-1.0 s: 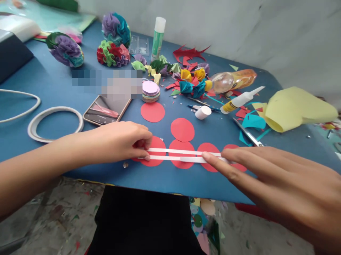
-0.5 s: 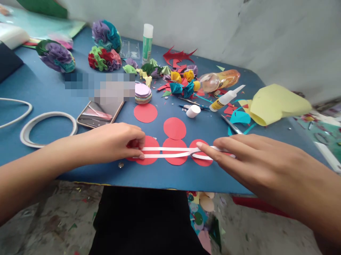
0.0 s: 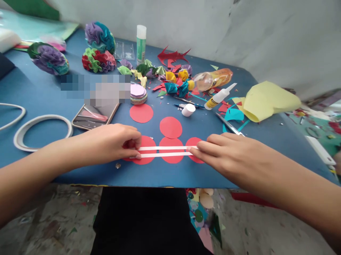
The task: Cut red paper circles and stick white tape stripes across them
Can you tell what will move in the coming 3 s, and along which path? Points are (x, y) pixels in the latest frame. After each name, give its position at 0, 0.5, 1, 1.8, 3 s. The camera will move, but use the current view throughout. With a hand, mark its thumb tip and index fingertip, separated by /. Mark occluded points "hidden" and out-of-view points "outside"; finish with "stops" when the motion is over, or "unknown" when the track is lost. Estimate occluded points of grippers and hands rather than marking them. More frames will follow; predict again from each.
thin white tape roll: (203, 154) (207, 154) (220, 148) (229, 151) (269, 155)
left hand: (139, 154)/(132, 154) (137, 152)/(132, 154) (140, 152)/(132, 153) (142, 152)/(132, 153) (145, 146)/(135, 148)
right hand: (211, 153)/(196, 154) (201, 157)/(186, 145) (238, 150)/(236, 138) (268, 153)/(237, 145) (273, 151)/(274, 137)

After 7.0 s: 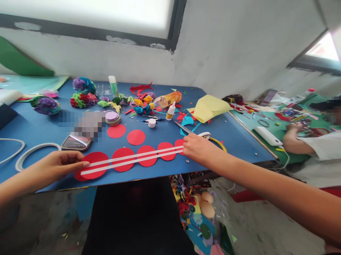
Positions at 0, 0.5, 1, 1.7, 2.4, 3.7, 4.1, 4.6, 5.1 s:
chain of red paper circles with white tape stripes: (136, 158) (133, 158) (122, 166) (136, 155) (135, 155) (133, 159) stops
thin white tape roll: (204, 136) (193, 132) (181, 127) (179, 129) (178, 130) (176, 128) stops
scissors with red and yellow handles: (198, 138) (198, 138) (201, 140) (204, 143) (210, 151) (199, 174) (196, 176) (190, 178) (187, 173)
right hand: (186, 151)/(189, 155) (189, 140)/(188, 143) (180, 137)/(176, 140) (213, 146)/(213, 141) (216, 157)/(219, 150) (197, 196)/(205, 174) (193, 196)/(201, 181) (187, 194)/(194, 182) (183, 191)/(193, 176)

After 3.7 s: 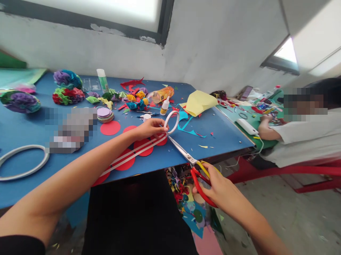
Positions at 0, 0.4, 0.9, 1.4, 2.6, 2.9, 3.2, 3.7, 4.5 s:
thin white tape roll: (172, 122) (171, 122) (171, 123) (169, 122) (172, 120) (172, 120) (172, 121) (169, 114) (167, 113)
scissors with red and yellow handles: (194, 164) (191, 167) (186, 169) (183, 165) (182, 163) (182, 162) (182, 163) (184, 162) (194, 144)
left hand: (170, 130)/(167, 130) (170, 131)/(168, 131) (172, 131)/(169, 132) (172, 129)/(168, 130) (172, 131)/(170, 131) (172, 130)/(170, 132) (172, 130)/(169, 131) (171, 122)/(167, 122) (167, 121)/(166, 121)
right hand: (194, 184)/(199, 164) (191, 185)/(197, 170) (185, 184)/(191, 172) (181, 182)/(189, 167) (177, 180)/(189, 167) (178, 179)/(189, 167) (184, 176)/(189, 170) (179, 178)/(187, 170) (198, 150)/(202, 144)

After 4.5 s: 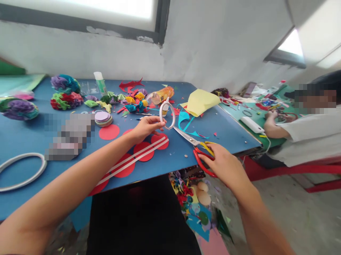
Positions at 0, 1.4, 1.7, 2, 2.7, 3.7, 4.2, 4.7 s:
chain of red paper circles with white tape stripes: (132, 159) (132, 159) (132, 159) (132, 159) (132, 159) (132, 159) (132, 159) (118, 170)
thin white tape roll: (167, 115) (172, 113) (188, 119) (187, 137) (176, 166) (230, 142) stops
scissors with red and yellow handles: (197, 146) (212, 150) (212, 150) (212, 150) (212, 150) (212, 150) (212, 150) (200, 144)
left hand: (167, 124)/(166, 124) (174, 113)/(172, 118) (184, 136)/(182, 131) (180, 150)/(182, 151) (175, 184)/(176, 187) unknown
right hand: (202, 153)/(205, 146) (176, 128)/(172, 126) (183, 133)/(181, 130) (184, 150)/(179, 146) (177, 181)/(171, 178) (218, 151)/(212, 145) unknown

